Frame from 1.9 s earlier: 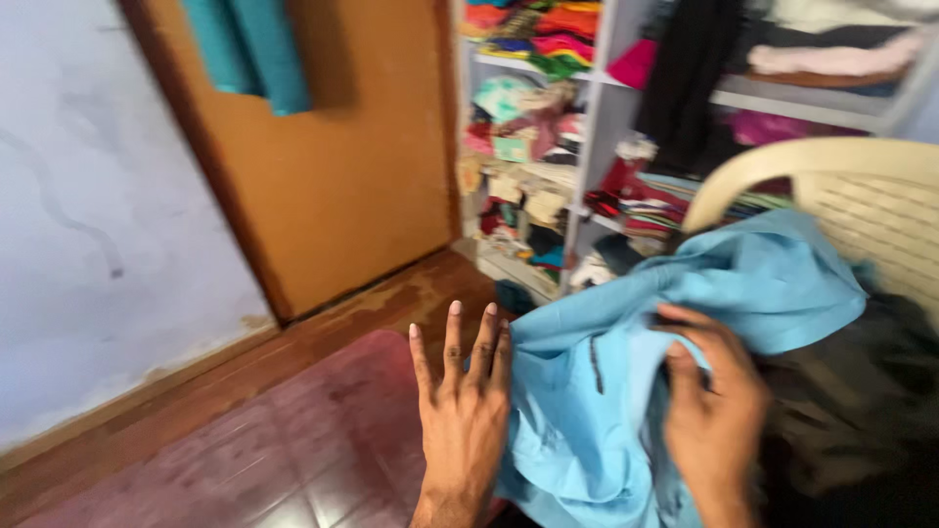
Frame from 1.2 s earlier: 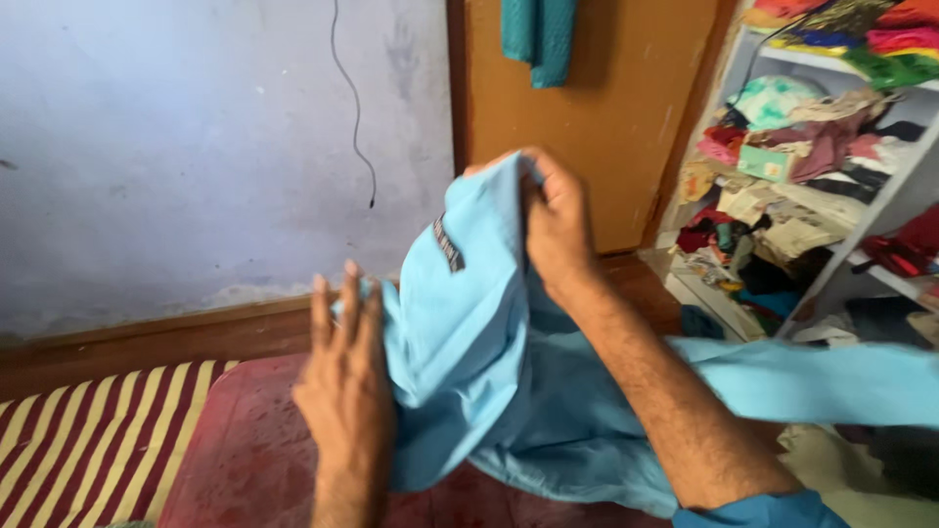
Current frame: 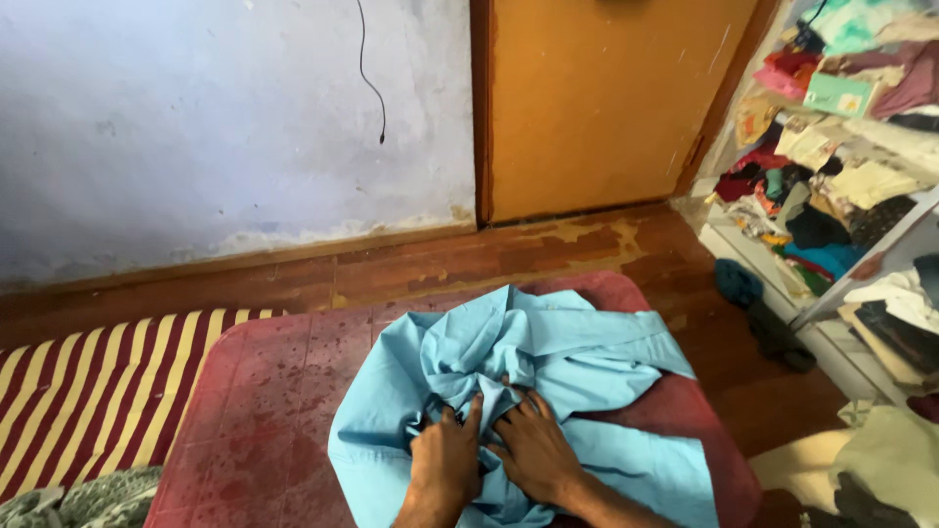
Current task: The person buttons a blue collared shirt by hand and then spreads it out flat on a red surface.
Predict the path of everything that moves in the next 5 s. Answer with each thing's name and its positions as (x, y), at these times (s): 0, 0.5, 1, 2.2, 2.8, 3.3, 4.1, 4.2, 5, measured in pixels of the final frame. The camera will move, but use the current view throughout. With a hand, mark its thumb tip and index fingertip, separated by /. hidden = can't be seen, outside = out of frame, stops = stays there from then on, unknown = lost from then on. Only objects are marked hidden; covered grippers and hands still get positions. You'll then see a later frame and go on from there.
light blue collared shirt: (496, 384) (487, 394) (466, 361) (444, 364) (434, 360) (463, 358) (476, 359) (440, 323) (450, 366)
left hand: (468, 472)/(475, 396) (472, 474)/(467, 412) (443, 412)/(433, 366) (425, 434)/(427, 387) (414, 416)/(427, 379) (492, 390)/(494, 333) (380, 347)/(383, 319) (296, 325)/(292, 300) (464, 360)/(465, 343)
right hand: (488, 447)/(487, 418) (488, 472)/(490, 450) (449, 375)/(454, 346) (441, 358)/(447, 339) (438, 367)/(454, 330) (511, 354)/(506, 328) (548, 329)/(550, 310) (571, 298)/(587, 292) (480, 398)/(480, 296)

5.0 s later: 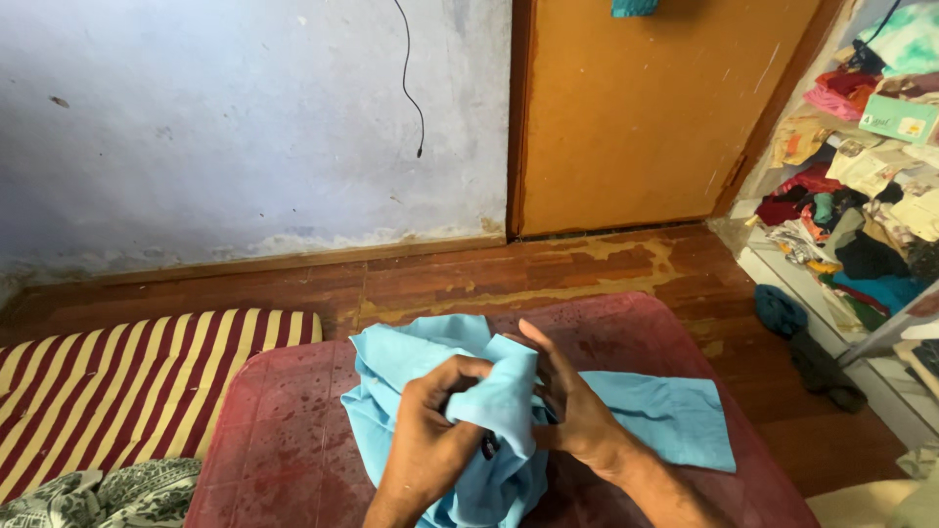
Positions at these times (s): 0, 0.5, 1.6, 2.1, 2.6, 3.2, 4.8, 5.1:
light blue collared shirt: (484, 408) (502, 398) (512, 431) (511, 440) (503, 434) (515, 438) (507, 421) (515, 439)
left hand: (500, 403)/(501, 382) (441, 404)/(431, 369) (389, 371)/(393, 372) (469, 414)/(440, 335) (379, 365)/(381, 356) (377, 372)/(383, 360) (343, 491)/(380, 452) (376, 372)/(379, 352)
right hand: (517, 447)/(517, 328) (625, 315)/(638, 305) (604, 360)/(599, 365) (589, 382)/(587, 372) (626, 348)/(626, 326) (631, 363)/(633, 333) (672, 437)/(655, 397) (614, 344)/(608, 348)

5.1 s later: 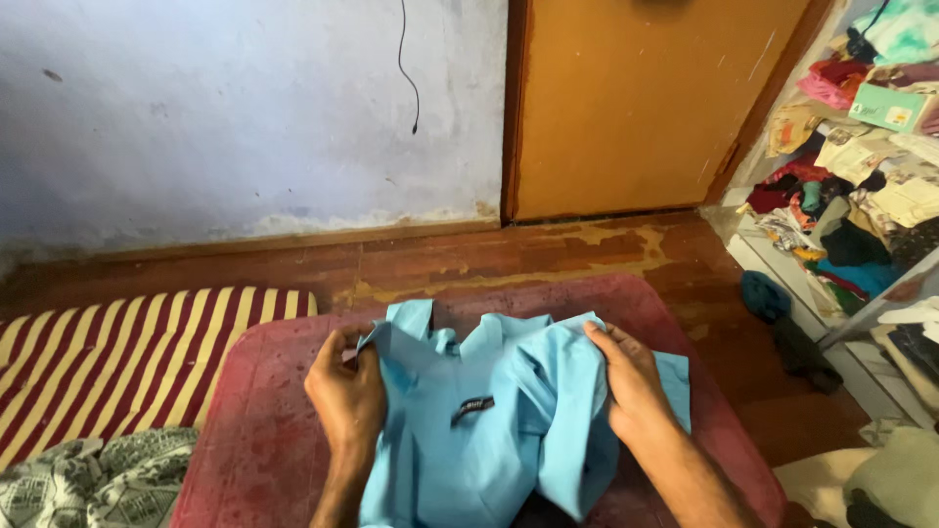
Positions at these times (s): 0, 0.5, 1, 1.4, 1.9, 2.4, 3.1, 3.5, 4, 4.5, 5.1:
left hand: (365, 347)/(368, 328) (496, 393)/(502, 354) (489, 378)/(491, 353) (513, 393)/(502, 370) (518, 399)/(519, 379) (508, 375)/(512, 364) (507, 390)/(511, 376) (509, 398)/(516, 390) (501, 386)/(499, 371) (505, 391)/(508, 361) (498, 384)/(503, 374)
right hand: (594, 322)/(589, 325) (525, 374)/(517, 363) (540, 368)/(531, 363) (536, 374)/(530, 373) (531, 371)/(533, 360) (539, 370)/(531, 363) (525, 379)/(528, 375) (529, 394)/(532, 389) (530, 380)/(530, 380) stops

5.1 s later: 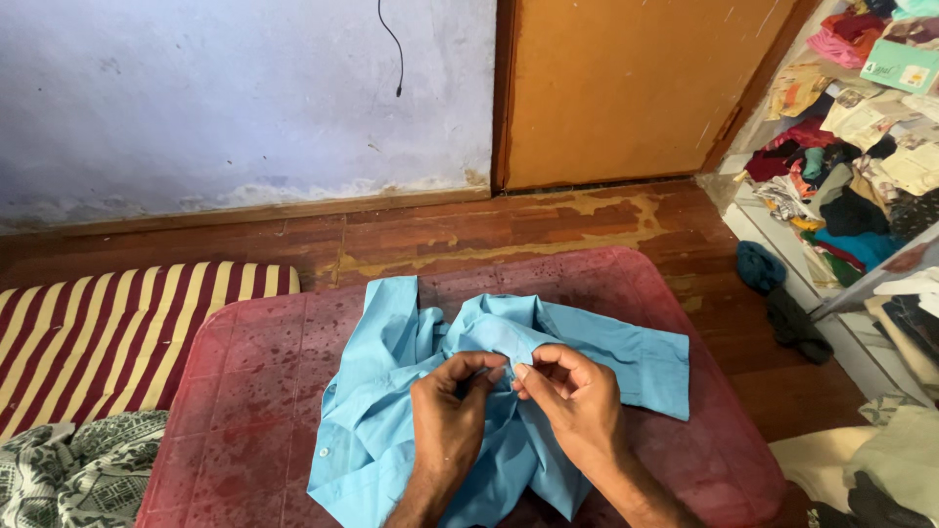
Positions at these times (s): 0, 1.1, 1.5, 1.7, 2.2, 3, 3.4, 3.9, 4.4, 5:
left hand: (492, 374)/(498, 363) (501, 369)/(496, 361) (504, 373)/(490, 368) (503, 374)/(493, 369) (502, 375)/(492, 371) (504, 378)/(493, 376) (486, 394)/(504, 345) (492, 373)/(487, 364) (493, 393)/(512, 361) (507, 416)/(551, 363)
right hand: (521, 373)/(522, 367) (517, 377)/(512, 369) (515, 377)/(511, 371) (519, 371)/(513, 370) (516, 376)/(513, 377) (518, 377)/(517, 378) (516, 380)/(515, 373) (512, 378)/(510, 379) (517, 384)/(519, 375) (521, 427)/(515, 415)

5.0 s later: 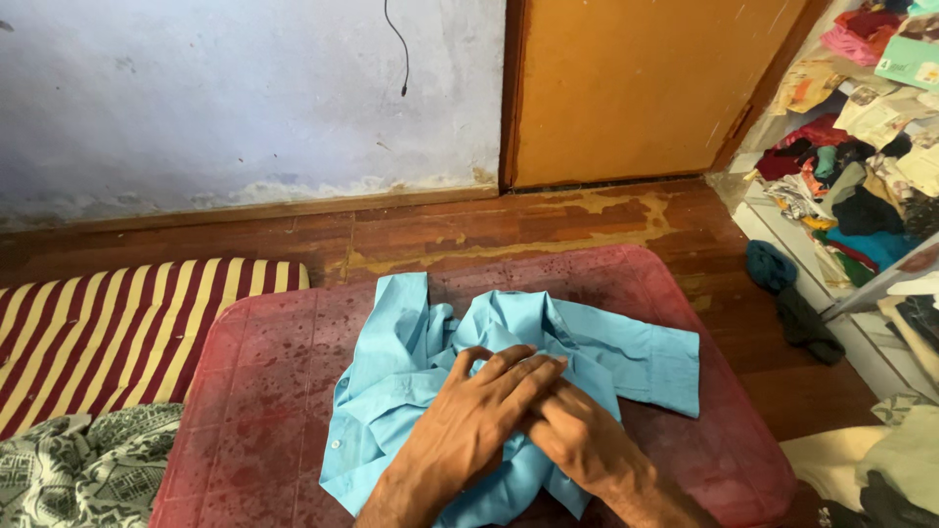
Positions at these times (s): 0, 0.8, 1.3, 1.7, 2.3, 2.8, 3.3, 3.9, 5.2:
left hand: (515, 410)/(560, 358) (493, 389)/(496, 355) (526, 376)/(511, 365) (517, 374)/(519, 369) (523, 374)/(517, 374) (515, 371)/(499, 367) (506, 367)/(501, 368) (500, 371)/(497, 374) (516, 381)/(510, 379)
right hand: (529, 423)/(524, 410) (535, 382)/(540, 369) (536, 371)/(529, 365) (530, 373)/(527, 369) (535, 370)/(530, 366) (538, 362)/(528, 363) (528, 371)/(523, 372) (522, 375)/(517, 378) (535, 370)/(522, 363)

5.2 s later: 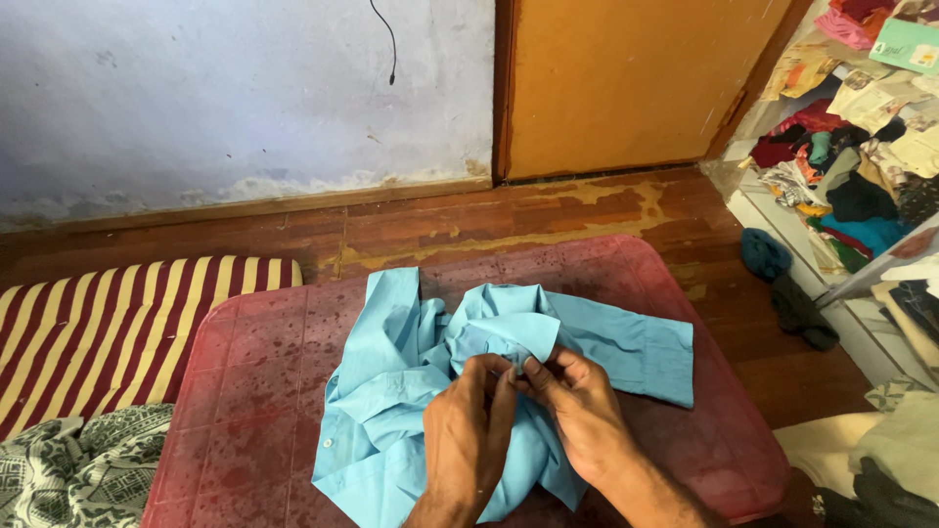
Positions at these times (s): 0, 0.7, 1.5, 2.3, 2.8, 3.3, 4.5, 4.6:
left hand: (508, 375)/(503, 373) (505, 373)/(497, 372) (504, 376)/(503, 360) (493, 363)/(500, 369) (514, 372)/(513, 377) (490, 354)/(462, 329) (413, 327)/(413, 285) (388, 316)/(395, 268)
right hand: (528, 364)/(515, 356) (522, 369)/(509, 367) (520, 372)/(514, 369) (513, 372)/(509, 369) (535, 354)/(519, 355) (554, 352)/(526, 334) (553, 337)/(555, 293) (519, 397)/(518, 331)

